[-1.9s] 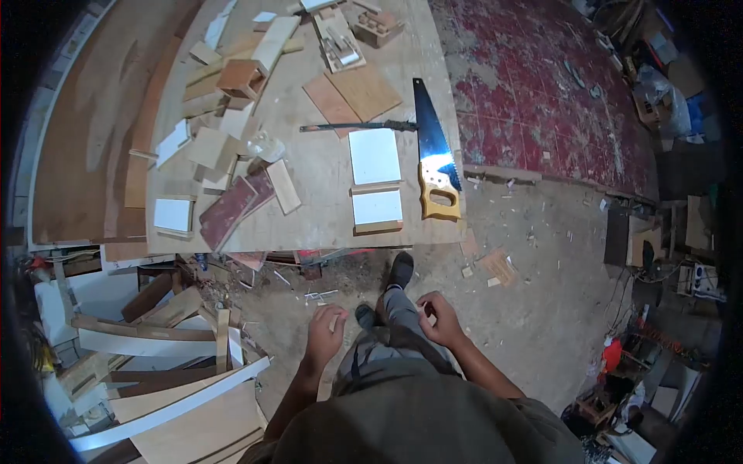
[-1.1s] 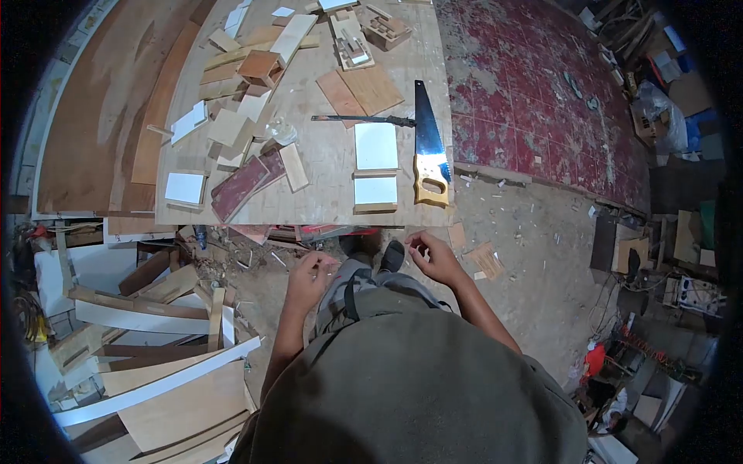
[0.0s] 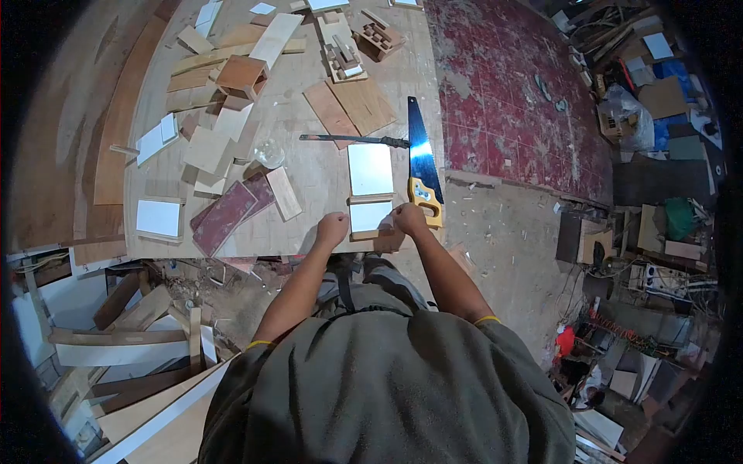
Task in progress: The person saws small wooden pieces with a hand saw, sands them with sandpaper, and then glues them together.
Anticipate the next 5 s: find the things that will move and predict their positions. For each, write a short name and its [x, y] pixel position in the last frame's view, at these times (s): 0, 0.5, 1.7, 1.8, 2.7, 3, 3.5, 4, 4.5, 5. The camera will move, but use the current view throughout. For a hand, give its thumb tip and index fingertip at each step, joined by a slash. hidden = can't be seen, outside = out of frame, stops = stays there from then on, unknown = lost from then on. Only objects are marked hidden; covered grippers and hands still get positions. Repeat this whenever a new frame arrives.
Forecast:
small white-faced wooden assembly with side rails: [370, 218] [371, 217] [349, 209] [350, 208] [343, 209] [342, 210] [339, 204] [326, 244] [314, 246] [304, 243]
left hand: [347, 214]/[344, 219] [355, 215]/[349, 216] [287, 215]/[291, 209] [285, 217]/[291, 211] [281, 234]/[287, 228] [279, 237]/[286, 230] [273, 237]/[280, 232] [263, 219]/[279, 240] [288, 238]/[288, 256] [280, 243]/[282, 255]
right hand: [392, 213]/[395, 214] [391, 212]/[395, 211] [373, 211]/[375, 205] [372, 212]/[374, 206] [367, 215]/[376, 218] [365, 215]/[374, 217] [361, 213]/[365, 215] [363, 238]/[351, 239] [350, 244]/[342, 243] [325, 240]/[337, 247]

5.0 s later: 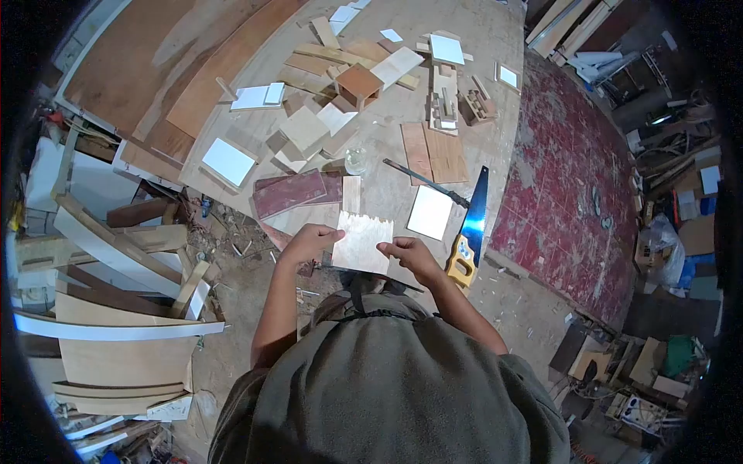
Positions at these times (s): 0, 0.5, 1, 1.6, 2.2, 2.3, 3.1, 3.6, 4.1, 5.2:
small white-faced wooden assembly with side rails: [362, 242] [350, 220] [345, 168] [299, 118] [383, 106] [389, 120] [382, 121] [377, 117] [376, 118] [378, 124]
left hand: [343, 232]/[336, 244] [289, 249]/[293, 261] [291, 290]/[293, 297] [285, 309]/[291, 313] [284, 291]/[289, 296] [284, 288]/[290, 293] [285, 296]/[290, 300] [283, 295]/[288, 299] [286, 284]/[291, 288] [332, 239]/[335, 249]
right hand: [381, 247]/[387, 258] [369, 226]/[378, 235] [364, 183]/[367, 186] [313, 130]/[316, 134] [392, 122]/[393, 128] [398, 134]/[397, 139] [388, 134]/[392, 142] [384, 128]/[389, 136] [383, 133]/[385, 139] [365, 231]/[363, 233]

